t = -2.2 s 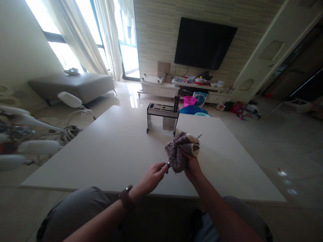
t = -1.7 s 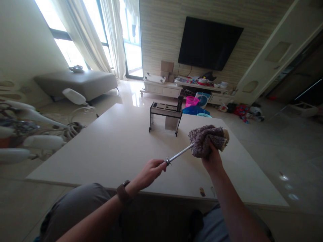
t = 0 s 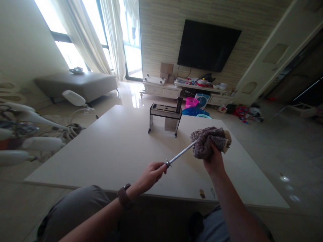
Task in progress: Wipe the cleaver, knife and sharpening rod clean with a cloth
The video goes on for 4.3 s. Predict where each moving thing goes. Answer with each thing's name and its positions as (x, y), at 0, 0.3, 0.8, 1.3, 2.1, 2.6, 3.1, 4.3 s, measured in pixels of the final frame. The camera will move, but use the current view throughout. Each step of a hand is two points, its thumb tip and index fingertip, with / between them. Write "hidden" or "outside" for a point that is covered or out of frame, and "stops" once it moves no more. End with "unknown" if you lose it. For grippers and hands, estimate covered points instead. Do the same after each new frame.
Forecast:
fluffy purple-brown cloth: (209, 142) (179, 156) (182, 154) (181, 154) (180, 155) (205, 144) hidden (176, 159)
left hand: (167, 165)/(165, 175) (167, 165)/(165, 173) (170, 167)/(168, 174) (167, 167)/(164, 172) (168, 169)/(169, 166) (168, 169)/(166, 170) (167, 164)/(165, 168) (169, 170)/(167, 175)
right hand: (208, 140)/(208, 136) (178, 155)/(181, 148) (180, 154)/(187, 144) unknown

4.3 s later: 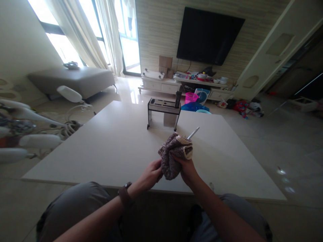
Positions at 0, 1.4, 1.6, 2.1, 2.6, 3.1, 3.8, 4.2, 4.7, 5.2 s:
steel sharpening rod with black handle: (175, 151) (175, 151) (175, 151) (174, 158) (170, 158) (169, 161) (171, 162) (172, 161) (172, 152) (179, 158)
fluffy purple-brown cloth: (175, 154) (175, 155) (175, 154) (197, 143) (186, 154) (169, 164) (171, 165) (172, 165) (173, 152) (217, 136)
left hand: (168, 166)/(166, 170) (167, 166)/(166, 170) (167, 167)/(166, 171) (162, 168)/(161, 174) (157, 171)/(157, 180) (158, 178)/(163, 179) (160, 180)/(167, 179) (161, 180)/(167, 179) (163, 166)/(164, 171) (166, 167)/(165, 175)
right hand: (172, 155)/(177, 144) (172, 155)/(176, 145) (172, 155)/(176, 146) (194, 141)/(197, 135) (183, 156)/(186, 147) (165, 166)/(171, 155) (167, 166)/(173, 156) (168, 166)/(173, 156) (171, 152)/(177, 142) (217, 133)/(215, 128)

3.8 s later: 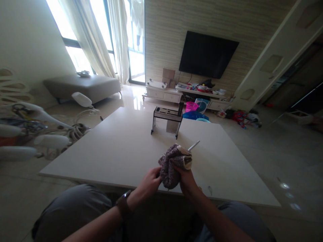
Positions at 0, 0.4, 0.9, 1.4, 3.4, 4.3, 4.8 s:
steel sharpening rod with black handle: (175, 161) (175, 161) (176, 153) (181, 158) (180, 157) stops
fluffy purple-brown cloth: (175, 164) (175, 164) (176, 153) (213, 141) (205, 143) (179, 155) (191, 148)
left hand: (166, 175)/(170, 176) (166, 176)/(170, 176) (168, 164)/(169, 169) (171, 165)/(169, 172) (171, 164)/(170, 171) (171, 164)/(168, 172) (172, 162)/(171, 170)
right hand: (172, 164)/(175, 157) (172, 164)/(176, 157) (175, 152)/(179, 145) (213, 138)/(212, 134) (204, 141)/(203, 137) (176, 155)/(181, 148) (189, 147)/(194, 140)

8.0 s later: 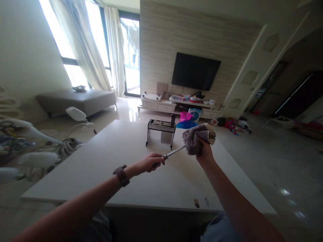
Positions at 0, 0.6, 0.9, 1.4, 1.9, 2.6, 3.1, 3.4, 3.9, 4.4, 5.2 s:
steel sharpening rod with black handle: (175, 151) (171, 157) (174, 155) (172, 157) (169, 153) (172, 157) (171, 157) (170, 158) (171, 156) (170, 155) (167, 150)
fluffy purple-brown cloth: (198, 138) (172, 158) (175, 155) (194, 146) (195, 145) (171, 161) (185, 149) (195, 145) (173, 159) (178, 153) (183, 150)
left hand: (166, 158)/(163, 165) (164, 165)/(162, 169) (166, 162)/(163, 169) (165, 163)/(161, 170) (161, 160)/(158, 167) (164, 166)/(163, 171) (164, 162)/(161, 170) (163, 163)/(161, 170) (164, 167)/(164, 165) (164, 166)/(162, 167) (161, 159)/(158, 165)
right hand: (196, 137)/(197, 133) (169, 157)/(172, 152) (173, 154)/(176, 149) (193, 144)/(194, 140) (194, 144)/(194, 141) (168, 161)/(172, 152) (183, 148)/(185, 144) (194, 144)/(195, 140) (172, 157)/(174, 152) (177, 152)/(179, 148) (182, 149)/(183, 146)

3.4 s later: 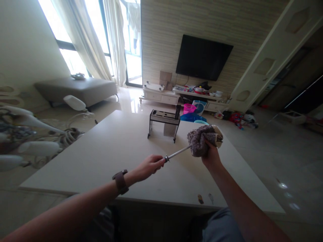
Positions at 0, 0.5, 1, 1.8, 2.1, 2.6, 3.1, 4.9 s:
steel sharpening rod with black handle: (176, 154) (176, 151) (175, 150) (171, 145) (173, 151) (175, 153) (174, 152) (171, 146)
fluffy purple-brown cloth: (204, 140) (178, 154) (183, 148) (190, 145) (174, 155) (177, 153) hidden (199, 139)
left hand: (167, 159)/(164, 167) (168, 163)/(168, 161) (168, 163)/(165, 163) (165, 154)/(161, 161) (167, 161)/(164, 164) (169, 161)/(164, 165) (166, 158)/(162, 164) (165, 156)/(160, 163)
right hand: (202, 138)/(203, 134) (177, 152)/(179, 147) (182, 147)/(185, 142) (189, 144)/(190, 140) (173, 154)/(174, 148) (176, 151)/(179, 146) unknown

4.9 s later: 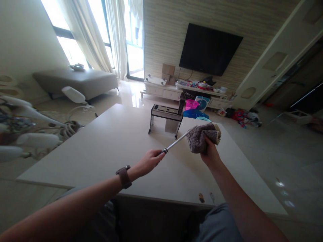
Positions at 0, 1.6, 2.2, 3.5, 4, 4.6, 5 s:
steel sharpening rod with black handle: (174, 144) (176, 147) (174, 150) (177, 150) stops
fluffy purple-brown cloth: (203, 137) (209, 135) (174, 151) hidden (177, 149) stops
left hand: (167, 154)/(161, 161) (168, 156)/(162, 164) (166, 161)/(161, 163) (169, 159)/(166, 165) stops
right hand: (202, 135)/(202, 132) (209, 132)/(208, 129) (172, 151)/(175, 144) unknown

